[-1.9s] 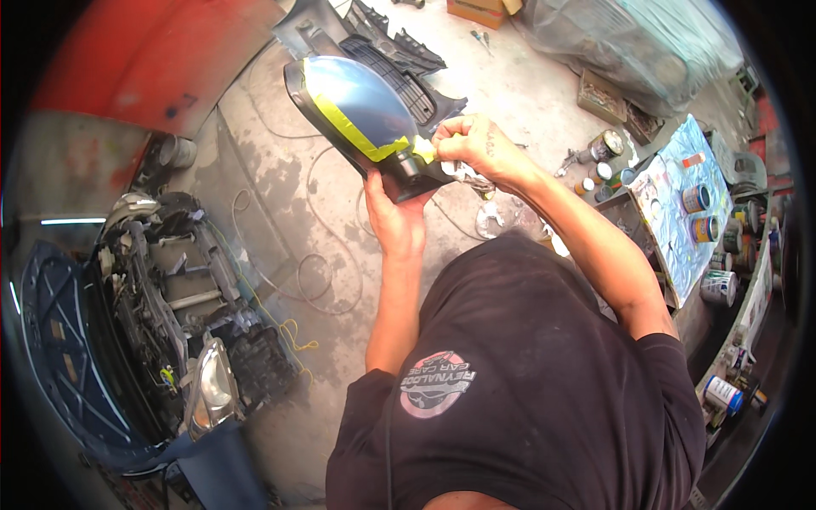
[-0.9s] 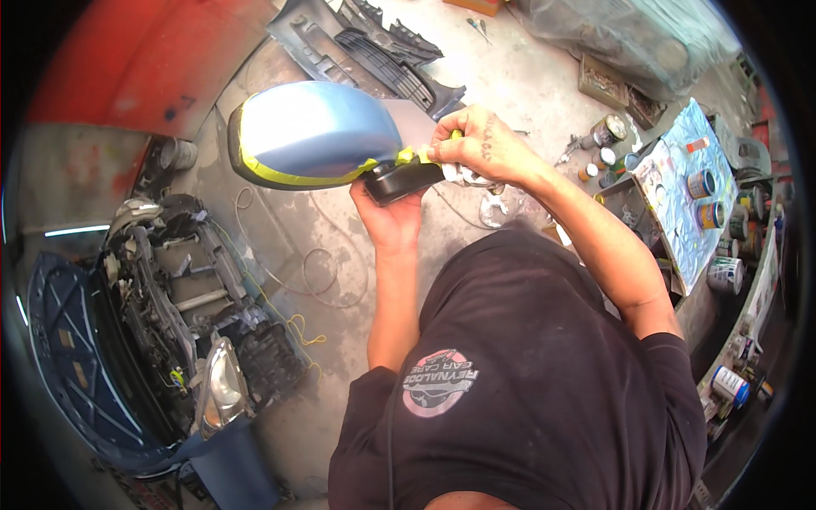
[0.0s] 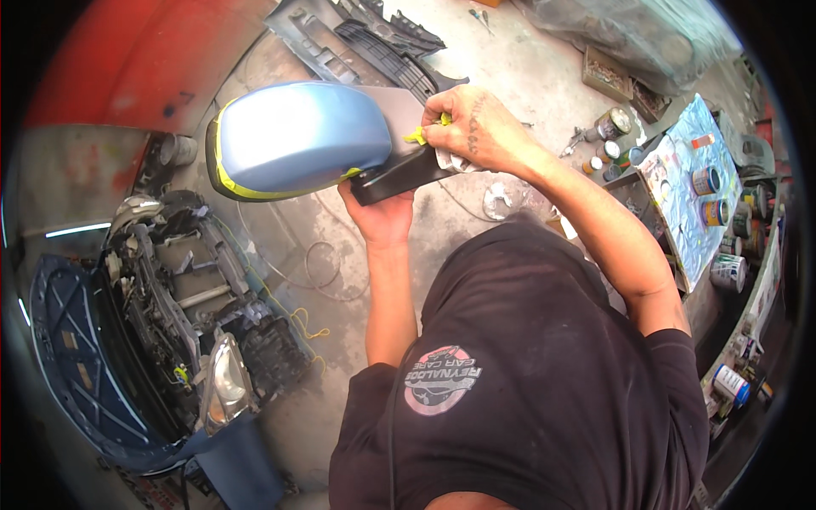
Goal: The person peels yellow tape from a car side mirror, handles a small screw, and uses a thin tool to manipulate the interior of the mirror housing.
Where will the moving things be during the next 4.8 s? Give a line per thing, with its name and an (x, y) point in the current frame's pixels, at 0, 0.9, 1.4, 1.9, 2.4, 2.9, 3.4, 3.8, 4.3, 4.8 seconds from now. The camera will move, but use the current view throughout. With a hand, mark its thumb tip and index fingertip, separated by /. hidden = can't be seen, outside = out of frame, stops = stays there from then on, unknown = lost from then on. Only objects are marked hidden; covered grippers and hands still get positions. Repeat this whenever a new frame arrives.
blue car side mirror: (319, 140) (373, 120) (388, 110) (450, 142) (462, 143) (452, 137) (467, 159) (443, 186) (448, 216) (445, 224)
crumpled wad of masking paper and tape: (449, 153) (459, 152) (485, 116) (529, 129) (539, 140) (539, 165) (543, 192) (539, 201) hidden hidden
long yellow masking tape strip: (249, 191) (353, 122) (359, 114) (451, 121) (453, 115) (450, 76) (468, 97) (439, 128) (459, 181) (456, 181)
left hand: (333, 173)/(365, 141) (379, 165)/(403, 142) (377, 165)/(402, 146) (391, 167)/(425, 159) (386, 174)/(411, 160) (344, 188)/(383, 150) (352, 187)/(395, 149) (355, 193)/(389, 182) (379, 189)/(413, 185) (381, 196)/(413, 190)
right hand: (428, 132)/(433, 131) (430, 139)/(444, 140) (445, 99)/(445, 87) (499, 98)/(474, 90) (518, 114)/(483, 89) (533, 130)/(501, 115) (542, 149)/(515, 158) (525, 196)/(518, 185) (489, 191)/(479, 180) (481, 196)/(478, 188)

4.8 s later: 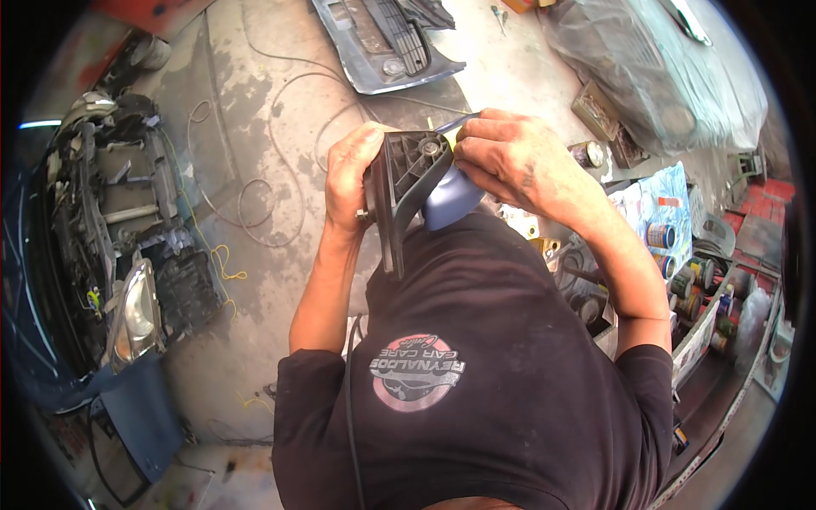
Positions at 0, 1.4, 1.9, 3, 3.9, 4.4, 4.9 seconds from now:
blue car side mirror: (427, 182) (429, 188) (430, 195) (430, 198) (426, 195) (427, 193) (432, 191)
long yellow masking tape strip: (453, 143) (458, 153) (462, 166) stops
left hand: (368, 131)/(403, 136) (383, 133)/(405, 146) (386, 136)/(415, 149) (387, 135)/(417, 150) (392, 135)/(412, 143) (392, 136)/(410, 140) (396, 131)/(419, 145)
right hand: (473, 166)/(473, 157) (477, 177)/(476, 166) (481, 162)/(474, 152) (494, 184)/(482, 173) (486, 184)/(487, 173) (487, 182)/(474, 169) (501, 176)/(491, 166)

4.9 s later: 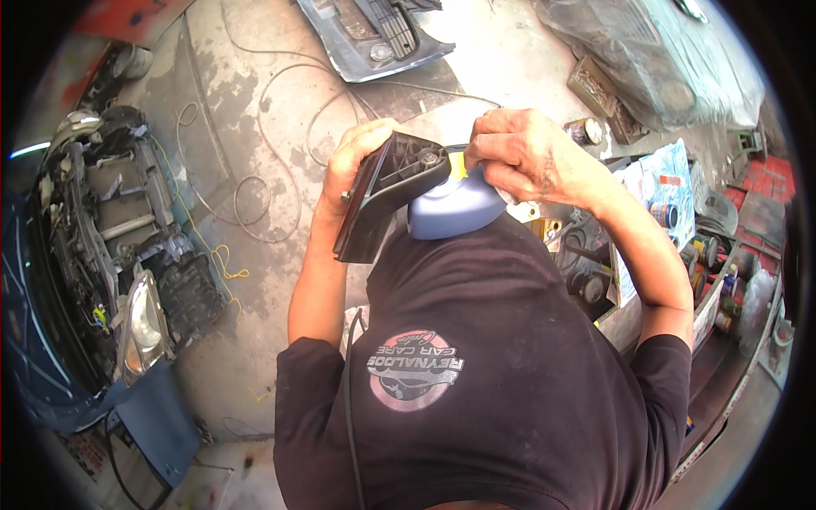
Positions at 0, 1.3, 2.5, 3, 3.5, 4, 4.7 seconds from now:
blue car side mirror: (423, 191) (425, 196) (417, 217) (427, 212) (430, 203) stops
crumpled wad of masking paper and tape: hidden hidden hidden (521, 207) hidden hidden (551, 179)
long yellow masking tape strip: (458, 166) (459, 172) (458, 201) (477, 176) (466, 176) (458, 182) (510, 162)
left hand: (381, 132)/(407, 143) (390, 133)/(403, 142) (373, 168)/(409, 171) (368, 172)/(409, 170) (387, 166)/(418, 162) (386, 181)/(413, 172) (345, 207)/(383, 181)
right hand: (495, 174)/(484, 163) (486, 184)/(479, 170) (470, 194)/(458, 176) (506, 172)/(495, 164) (481, 180)/(490, 167) (474, 174)/(481, 164) (531, 166)/(532, 167)

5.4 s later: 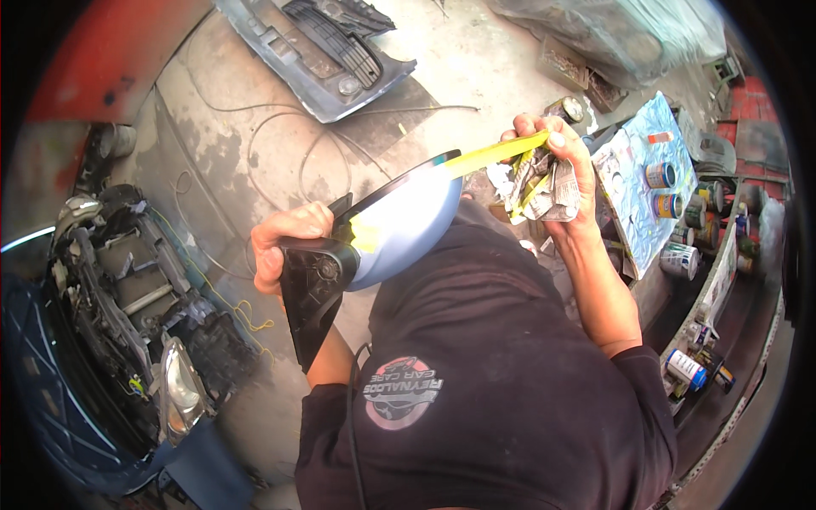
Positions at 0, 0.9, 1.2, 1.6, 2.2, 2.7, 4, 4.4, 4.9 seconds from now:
blue car side mirror: (376, 240) (341, 220) (331, 211) (323, 199) (296, 164) (284, 126) (301, 119) (312, 120) (311, 124)
crumpled wad of masking paper and tape: (535, 185) (564, 169) (571, 164) (579, 164) (565, 207) (544, 273) (548, 387) (626, 331) (676, 303)
long yellow masking tape strip: (495, 153) (494, 130) (497, 127) (495, 116) (447, 130) (417, 169) (401, 255) (478, 205) (513, 163)
left hand: (269, 261)/(315, 231) (267, 217)/(284, 210) (274, 214)/(287, 204) (266, 213)/(282, 205) (244, 187)/(260, 179) (235, 170)/(248, 157) (245, 168)/(264, 149) (243, 164)/(273, 142) (247, 161)/(271, 137)
right hand: (552, 138)/(545, 139) (589, 123)/(570, 111) (598, 120)/(579, 109) (603, 126)/(583, 109) (593, 168)/(581, 166) (542, 254)/(541, 249) (532, 371)/(536, 354) (664, 351)/(675, 310) (717, 300)/(732, 267)

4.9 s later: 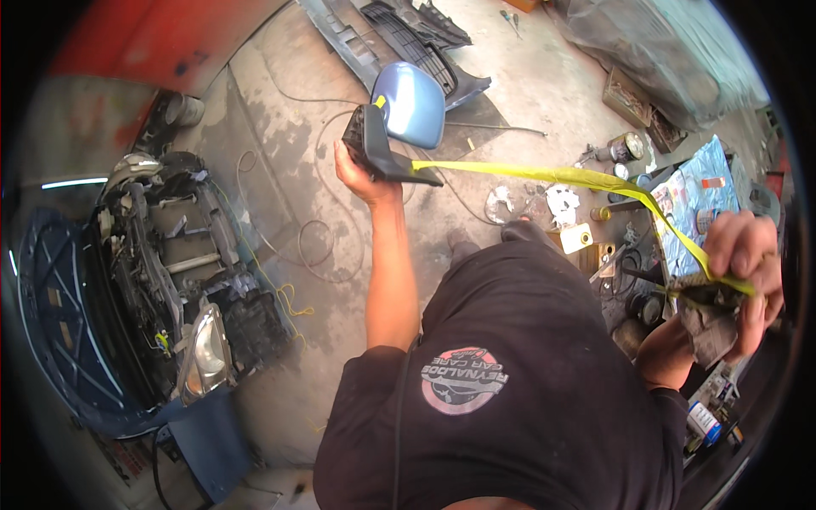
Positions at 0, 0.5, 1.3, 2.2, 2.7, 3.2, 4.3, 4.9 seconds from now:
blue car side mirror: (398, 121) (403, 166) (442, 234) (447, 231) (451, 235) (453, 250) (454, 252) (451, 240)
crumpled wad of masking paper and tape: (709, 319) (750, 203) hidden hidden hidden (534, 241) hidden (458, 192)
long yellow masking tape strip: (587, 178) (636, 146) hidden hidden hidden hidden hidden hidden
left hand: (332, 144)/(358, 126) (323, 169)/(350, 160) (401, 183)/(434, 186) (414, 181)/(442, 189) (417, 187)/(446, 196) (409, 203)/(443, 210) (411, 202)/(442, 207) (417, 186)/(444, 199)
right hand: (744, 319)/(757, 288) (764, 166)/(753, 155) (509, 219)/(500, 201) (504, 218)/(507, 206) (507, 222)/(507, 212) (506, 221)/(494, 206) (524, 241)/(527, 231) (524, 234)/(503, 215)

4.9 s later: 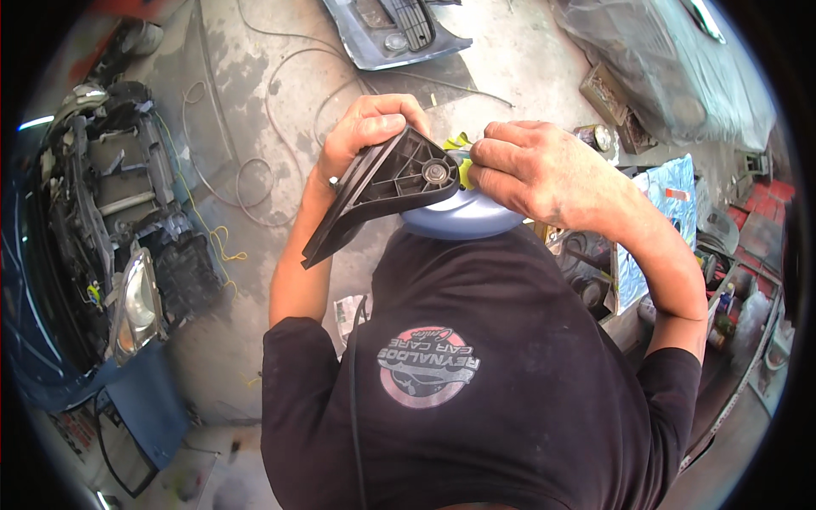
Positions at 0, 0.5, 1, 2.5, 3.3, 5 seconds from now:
blue car side mirror: (423, 189) (424, 177) (422, 167) (424, 219) (429, 214) (424, 206)
left hand: (395, 120)/(420, 142) (401, 110)/(425, 125) (403, 102)/(423, 119) (369, 176)/(404, 153) (360, 183)/(387, 155) (399, 141)/(420, 135)
right hand: (507, 196)/(488, 171) (498, 178)/(485, 159) (486, 163)/(477, 146) (476, 181)/(465, 164) (539, 157)/(546, 150) (496, 185)/(482, 166)

